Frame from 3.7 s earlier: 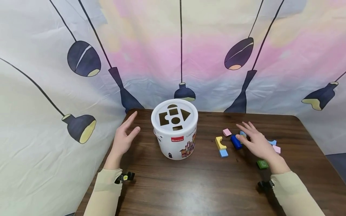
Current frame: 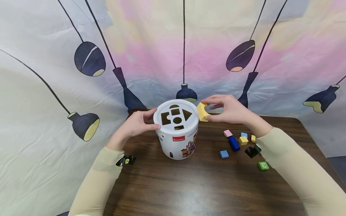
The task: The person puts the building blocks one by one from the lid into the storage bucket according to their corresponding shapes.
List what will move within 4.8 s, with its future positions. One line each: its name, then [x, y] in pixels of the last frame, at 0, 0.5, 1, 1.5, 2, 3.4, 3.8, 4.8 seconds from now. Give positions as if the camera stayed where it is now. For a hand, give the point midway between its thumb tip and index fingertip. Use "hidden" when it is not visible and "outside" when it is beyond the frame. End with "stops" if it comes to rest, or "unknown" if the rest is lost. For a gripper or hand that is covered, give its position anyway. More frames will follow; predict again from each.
yellow arch block: [202, 112] [179, 112] [166, 114] [164, 117] [164, 116] hidden hidden hidden
right hand: [199, 110] [174, 110] [161, 112] [158, 115] [158, 114] [160, 114] [171, 113] [215, 134]

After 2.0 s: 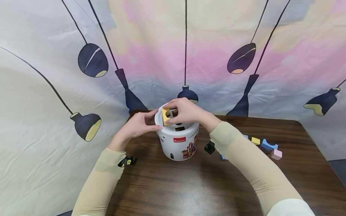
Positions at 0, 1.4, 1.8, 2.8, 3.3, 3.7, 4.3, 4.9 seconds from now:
right hand: [160, 115] [162, 115] [172, 114] [216, 136] [221, 151] [219, 154] stops

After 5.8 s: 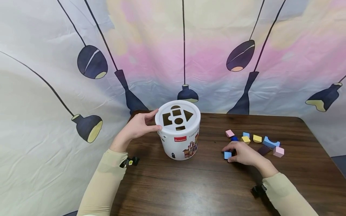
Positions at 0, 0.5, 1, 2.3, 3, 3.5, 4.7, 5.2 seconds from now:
light blue flat square block: [228, 155] [228, 155] [227, 153] [224, 138] [217, 126] [206, 122] [182, 124] [182, 124]
right hand: [221, 156] [222, 155] [222, 151] [219, 137] [213, 125] [202, 121] [177, 124] [177, 123]

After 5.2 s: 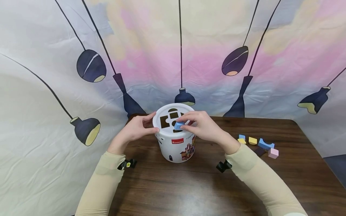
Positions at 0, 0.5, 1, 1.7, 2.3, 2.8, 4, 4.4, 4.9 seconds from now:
right hand: [174, 125] [173, 127] [172, 128] [174, 127] [183, 124] [206, 120] [230, 141] [230, 144] [229, 147]

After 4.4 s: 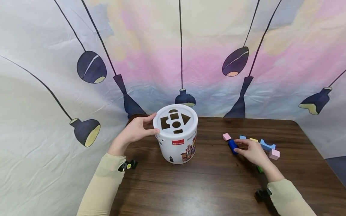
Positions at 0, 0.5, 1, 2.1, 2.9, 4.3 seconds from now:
dark blue cylinder block: [233, 147] [233, 146] [232, 147] [230, 148] [231, 148] [233, 138]
right hand: [231, 146] [230, 148] [229, 149] [228, 151] [228, 151] [232, 138]

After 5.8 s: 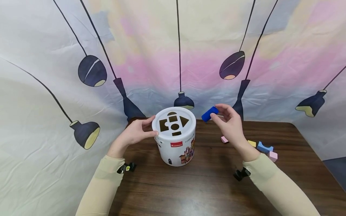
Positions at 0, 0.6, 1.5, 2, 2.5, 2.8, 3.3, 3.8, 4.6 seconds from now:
dark blue cylinder block: [210, 114] [191, 115] [176, 121] [175, 122] [174, 127] hidden hidden hidden hidden
right hand: [209, 110] [188, 111] [171, 117] [169, 118] [170, 118] [171, 117] [182, 113] [206, 110] [248, 127]

